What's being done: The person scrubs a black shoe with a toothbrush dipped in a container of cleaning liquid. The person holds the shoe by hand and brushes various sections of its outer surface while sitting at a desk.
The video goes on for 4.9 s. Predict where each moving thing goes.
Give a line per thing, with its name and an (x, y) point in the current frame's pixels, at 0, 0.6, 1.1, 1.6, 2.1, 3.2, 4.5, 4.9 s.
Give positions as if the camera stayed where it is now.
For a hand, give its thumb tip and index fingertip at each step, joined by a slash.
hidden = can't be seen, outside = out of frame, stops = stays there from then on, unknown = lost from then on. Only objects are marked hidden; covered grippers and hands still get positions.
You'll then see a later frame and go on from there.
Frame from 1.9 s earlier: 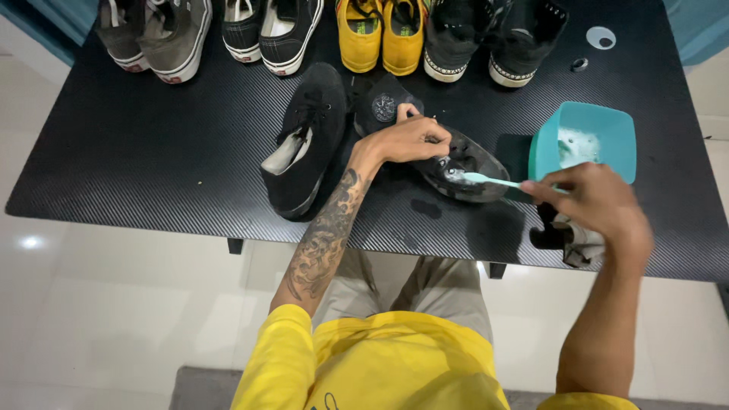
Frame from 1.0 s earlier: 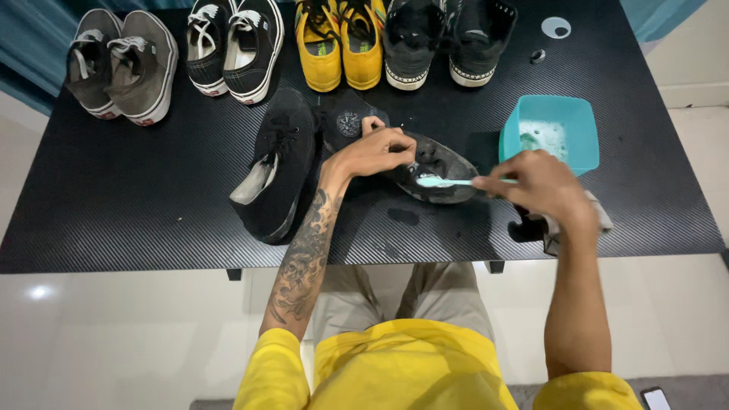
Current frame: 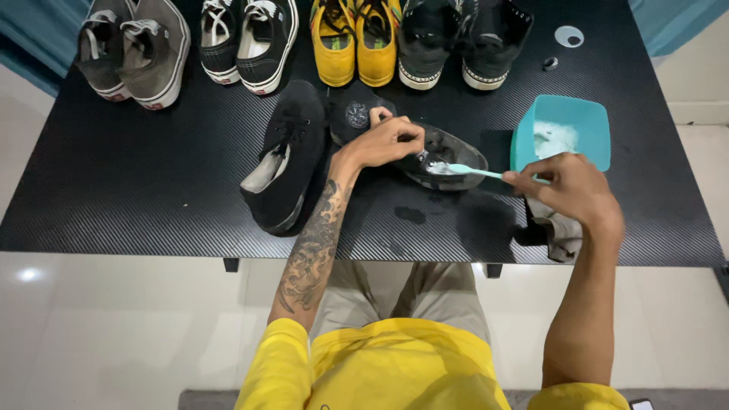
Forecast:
mint green toothbrush: (497, 175) (489, 176) (474, 177) (488, 172) (497, 173) (491, 175) (488, 174) (473, 175)
right hand: (505, 175)/(516, 197) (498, 177)/(508, 191) (480, 182)/(489, 191) (497, 176)/(509, 187) (504, 175)/(514, 192) (499, 177)/(511, 190) (498, 175)/(513, 185) (477, 176)/(492, 183)

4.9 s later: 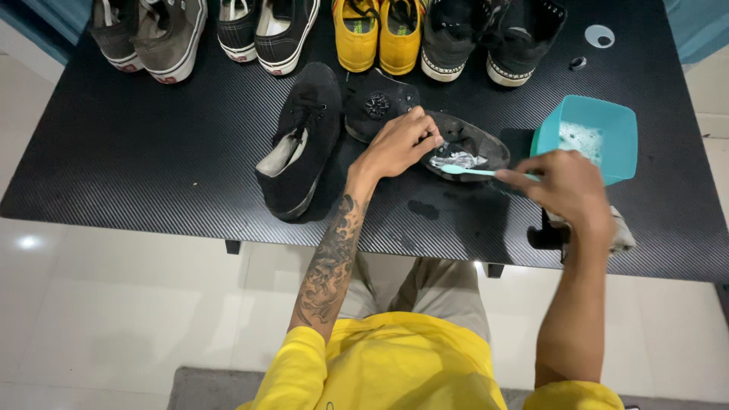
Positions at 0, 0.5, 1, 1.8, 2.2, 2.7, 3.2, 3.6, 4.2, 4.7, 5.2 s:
mint green toothbrush: (492, 173) (503, 176) (510, 175) (504, 172) (505, 169) (490, 169) (497, 172) (510, 167) (517, 147) (504, 144) (499, 148)
black high-top shoe without laces: (428, 133) (428, 133) (428, 132) (428, 130) (429, 128) (431, 126) (426, 128) (442, 121) (450, 128) stops
left hand: (441, 138)/(435, 141) (441, 138)/(435, 141) (442, 137)/(435, 142) (443, 137)/(438, 140) (448, 131)/(437, 136) (445, 130)/(444, 128) (378, 110)/(353, 87) (388, 100)/(367, 101) (396, 126)/(384, 125) (389, 125)/(380, 127) (392, 128)/(380, 130)
right hand: (497, 175)/(511, 183) (513, 180)/(528, 188) (521, 179)/(537, 184) (514, 175)/(533, 181) (514, 172)/(533, 177) (496, 173)/(507, 177) (505, 183)/(501, 178) (514, 181)/(511, 167) (519, 159)/(506, 166) (505, 156)/(499, 161) (503, 159)/(497, 161)

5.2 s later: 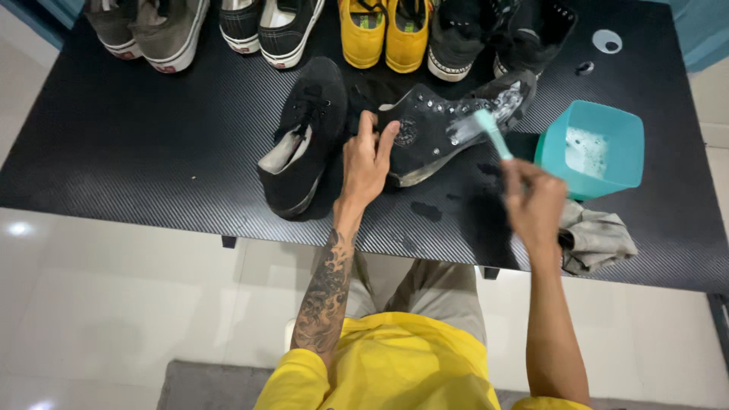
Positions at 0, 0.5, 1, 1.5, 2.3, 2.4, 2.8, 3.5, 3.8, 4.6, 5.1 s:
mint green toothbrush: (503, 151) (474, 168) (491, 159) (492, 160) (465, 179) (485, 165) (503, 160) (513, 123) (494, 94) (581, 67) (649, 143)
black high-top shoe without laces: (452, 126) (453, 127) (455, 128) (454, 129) (459, 129) (457, 129) (460, 132) (467, 139) (452, 151) (469, 157) (468, 152)
left hand: (397, 128)/(384, 129) (396, 126)/(386, 131) (399, 127)/(387, 130) (398, 128)/(387, 131) (405, 129)/(391, 131) (402, 129)/(390, 130) (408, 133)/(395, 137) (425, 172)/(427, 137) (445, 182)/(435, 147) (477, 156)/(474, 139) (464, 163)/(455, 173)
right hand: (507, 163)/(501, 165) (477, 179)/(475, 182) (495, 168)/(489, 173) (496, 169)/(488, 174) (468, 190)/(463, 192) (490, 175)/(484, 181) (507, 170)/(500, 172) (480, 154)/(499, 149) (456, 139)/(484, 122) (518, 116)/(564, 110) (655, 157)/(662, 165)

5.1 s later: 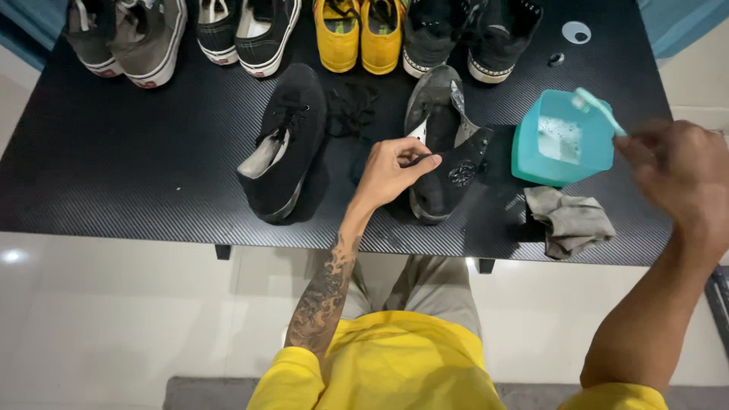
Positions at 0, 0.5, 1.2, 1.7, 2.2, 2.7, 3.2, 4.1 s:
mint green toothbrush: (615, 126) (583, 139) (563, 159) (460, 192) (455, 188) (464, 181) (468, 174) (467, 181)
left hand: (439, 157)/(431, 167) (429, 159)/(425, 166) (422, 161)/(427, 164) (415, 161)/(427, 156) (404, 161)/(415, 156) (408, 163)/(419, 156) (408, 162)/(419, 155) (401, 167)/(411, 167)
right hand: (622, 140)/(629, 147) (584, 140)/(587, 135) (564, 170)/(561, 175) (468, 202)/(465, 193) (465, 202)/(460, 196) (471, 191)/(468, 186) (476, 186)/(472, 184) (473, 192)/(469, 193)

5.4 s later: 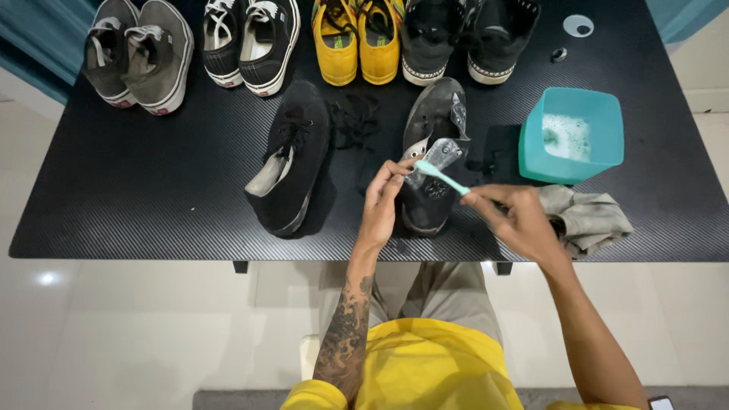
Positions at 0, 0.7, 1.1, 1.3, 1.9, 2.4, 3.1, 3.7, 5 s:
mint green toothbrush: (459, 188) (469, 182) (458, 193) (460, 195) (467, 188) (462, 193) (479, 175) (454, 198) (457, 196)
right hand: (474, 193)/(464, 191) (476, 194)/(468, 193) (473, 200)/(465, 200) (470, 205)/(460, 205) (477, 199)/(467, 200) (472, 203)/(460, 207) (483, 191)/(470, 194) (466, 209)/(455, 211) (468, 207)/(458, 204)

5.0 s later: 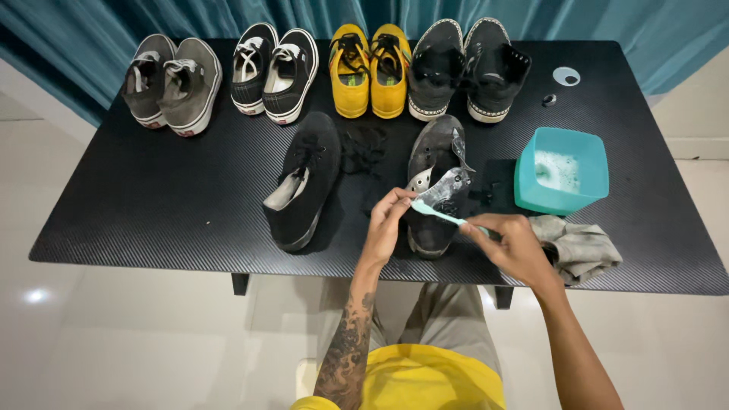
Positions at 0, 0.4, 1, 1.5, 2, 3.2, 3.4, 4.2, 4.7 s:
mint green toothbrush: (457, 221) (475, 203) (465, 214) (468, 212) (466, 210) (471, 205) (461, 213) (474, 209) (473, 214)
right hand: (467, 231)/(458, 229) (485, 215)/(477, 214) (473, 226)/(465, 228) (478, 220)/(467, 225) (476, 225)/(465, 226) (480, 217)/(470, 221) (470, 225)/(460, 229) (486, 221)/(475, 221) (484, 226)/(476, 227)

